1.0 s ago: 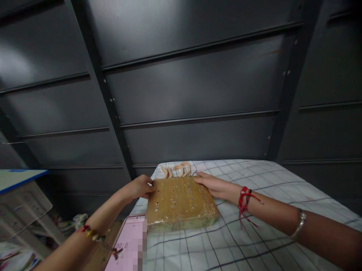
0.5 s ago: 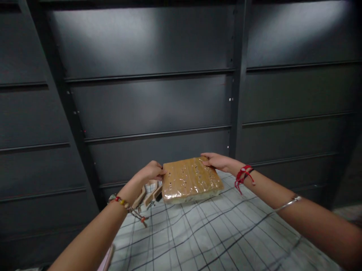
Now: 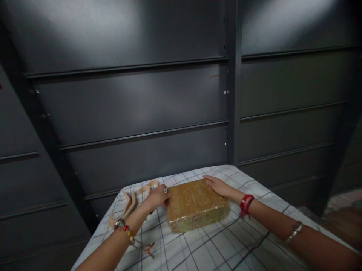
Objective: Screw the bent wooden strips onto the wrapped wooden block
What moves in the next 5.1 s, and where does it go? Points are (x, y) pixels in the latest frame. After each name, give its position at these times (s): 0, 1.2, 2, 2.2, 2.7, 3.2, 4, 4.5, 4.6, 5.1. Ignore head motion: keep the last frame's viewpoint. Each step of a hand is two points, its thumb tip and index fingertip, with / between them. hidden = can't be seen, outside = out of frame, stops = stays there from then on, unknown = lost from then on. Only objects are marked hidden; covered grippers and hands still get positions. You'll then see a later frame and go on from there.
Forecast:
plastic-wrapped wooden block: (196, 204) (193, 203) (186, 203) (186, 203) (186, 203) (186, 203) (186, 203) (186, 203) (186, 203) (191, 203)
bent wooden strip: (154, 186) (154, 186) (154, 186) (154, 186) (154, 186) (150, 195) (150, 196) (171, 183) (183, 192) (202, 192)
left hand: (173, 190)/(172, 188) (172, 204)/(173, 193) (176, 212)/(181, 199) (174, 211)/(179, 198) (134, 210)/(134, 199) (135, 211)/(134, 206) (133, 213)/(133, 204) (158, 205)/(160, 198) (166, 208)/(165, 196) (173, 218)/(169, 194)
right hand: (203, 180)/(201, 177) (211, 194)/(208, 187) (198, 205)/(191, 193) (200, 203)/(193, 193) (153, 198)/(150, 194) (148, 199)/(145, 195) (148, 202)/(146, 198) (174, 190)/(171, 186) (185, 200)/(182, 197) (213, 195)/(207, 191)

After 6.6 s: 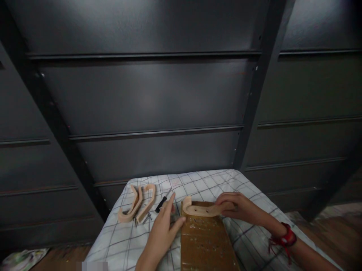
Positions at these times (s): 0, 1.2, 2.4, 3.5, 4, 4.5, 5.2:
black-handled screwdriver: (162, 202) (162, 202) (162, 202) (161, 208) (162, 211) (150, 184) (218, 172)
left hand: (183, 219)/(175, 196) (168, 207)/(169, 198) (144, 220)/(142, 219) (144, 225)/(148, 221) (146, 222)/(149, 213) (149, 218)/(152, 213) (186, 199)/(188, 199)
right hand: (221, 212)/(215, 207) (219, 205)/(213, 201) (176, 219)/(178, 218) (158, 214)/(157, 207) (155, 217)/(153, 210) (142, 192)/(142, 184) (225, 169)/(218, 165)

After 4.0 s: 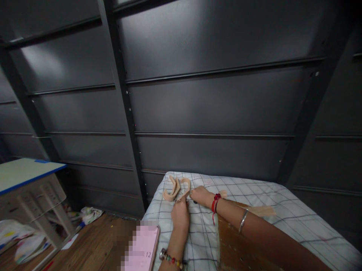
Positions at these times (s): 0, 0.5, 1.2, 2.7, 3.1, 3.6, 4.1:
bent wooden strip: (248, 209) (248, 209) (243, 208) (239, 207) stops
black-handled screwdriver: (195, 200) (191, 174) (268, 173) (246, 184) (245, 184) (251, 187) (251, 188)
left hand: (185, 203)/(186, 197) (188, 200)/(189, 197) (225, 189)/(226, 190) (225, 201)/(229, 202) stops
right hand: (191, 201)/(190, 196) (188, 175)/(187, 170) (270, 167)/(262, 164) (240, 179)/(239, 180) (240, 180)/(240, 180) (246, 184)/(246, 185) (246, 186)/(246, 186)

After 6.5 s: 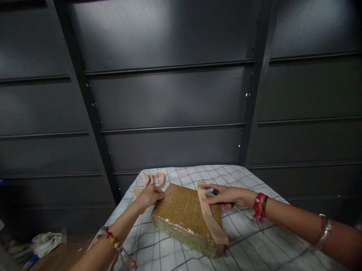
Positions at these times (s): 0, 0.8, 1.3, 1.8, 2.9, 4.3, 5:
plastic-wrapped wooden block: (188, 217) (197, 222) stops
bent wooden strip: (209, 215) (195, 225) (191, 225) (191, 222) (192, 223) (195, 222) (199, 221)
black-handled screwdriver: (221, 196) (232, 204) (230, 212) (229, 210) (229, 210) (212, 215) (214, 185)
left hand: (168, 194)/(164, 198) (176, 182)/(177, 178) (164, 217)/(165, 215) (166, 214)/(165, 213) (163, 216)/(163, 213) (181, 224)/(174, 204) (185, 228)/(188, 222)
right hand: (208, 196)/(205, 196) (226, 219)/(214, 203) (221, 225)/(219, 219) (218, 221)/(218, 216) (224, 225)/(216, 215) (204, 219)/(200, 220) (210, 180)/(211, 188)

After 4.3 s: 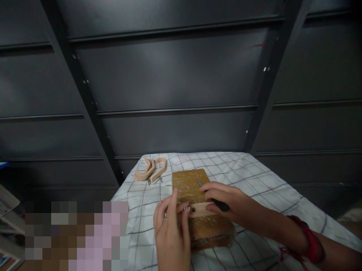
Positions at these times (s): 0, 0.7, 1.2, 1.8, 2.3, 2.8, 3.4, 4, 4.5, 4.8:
black-handled screwdriver: (218, 202) (226, 173) (225, 187) (208, 185) (205, 184) (204, 182) (197, 181) (199, 180) (195, 181) (193, 182)
small metal screw: (186, 208) (194, 208) (200, 207) (196, 206) (196, 205) (196, 204) (194, 206) stops
left hand: (183, 210)/(176, 191) (188, 215)/(191, 209) (192, 212)/(178, 191) (191, 210)/(174, 194) (191, 208)/(175, 191) (191, 208)/(177, 190) (188, 208)/(178, 189) (188, 210)/(178, 185) stops
right hand: (208, 206)/(204, 207) (222, 166)/(222, 175) (211, 187)/(222, 196) (192, 191)/(204, 194) (190, 193)/(201, 194) (187, 188)/(199, 192) (184, 182)/(193, 189) (189, 173)/(198, 182) (186, 175)/(198, 182) (183, 176)/(195, 183)

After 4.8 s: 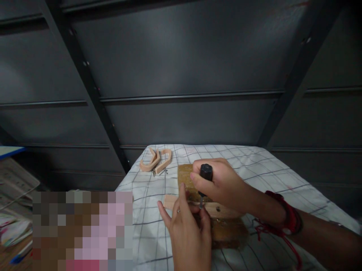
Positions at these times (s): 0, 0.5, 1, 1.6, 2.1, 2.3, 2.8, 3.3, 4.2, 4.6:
bent wooden strip: (209, 209) (209, 209) (209, 208) (208, 207) (210, 205) stops
black-handled screwdriver: (205, 181) (205, 182) (208, 182) (206, 180) (211, 178) (213, 175) (241, 188) (241, 189) (239, 191) (247, 168)
small metal screw: (201, 206) (201, 207) (203, 207) (201, 206) hidden hidden hidden (203, 198) stops
left hand: (196, 211)/(185, 181) (197, 210)/(188, 184) (194, 209)/(183, 183) (194, 210)/(182, 184) (195, 207)/(187, 179) (193, 202)/(187, 176) (198, 198)/(192, 173) (195, 198)/(189, 171) (199, 201)/(193, 184) (199, 201)/(195, 185)
right hand: (192, 173)/(206, 182) (195, 173)/(206, 183) (196, 174)/(212, 183) (194, 173)/(208, 182) (199, 175)/(215, 186) (201, 166)/(214, 179) (234, 195)/(227, 195) (231, 197)/(223, 194) (231, 198)/(222, 197) (227, 164)/(240, 175)

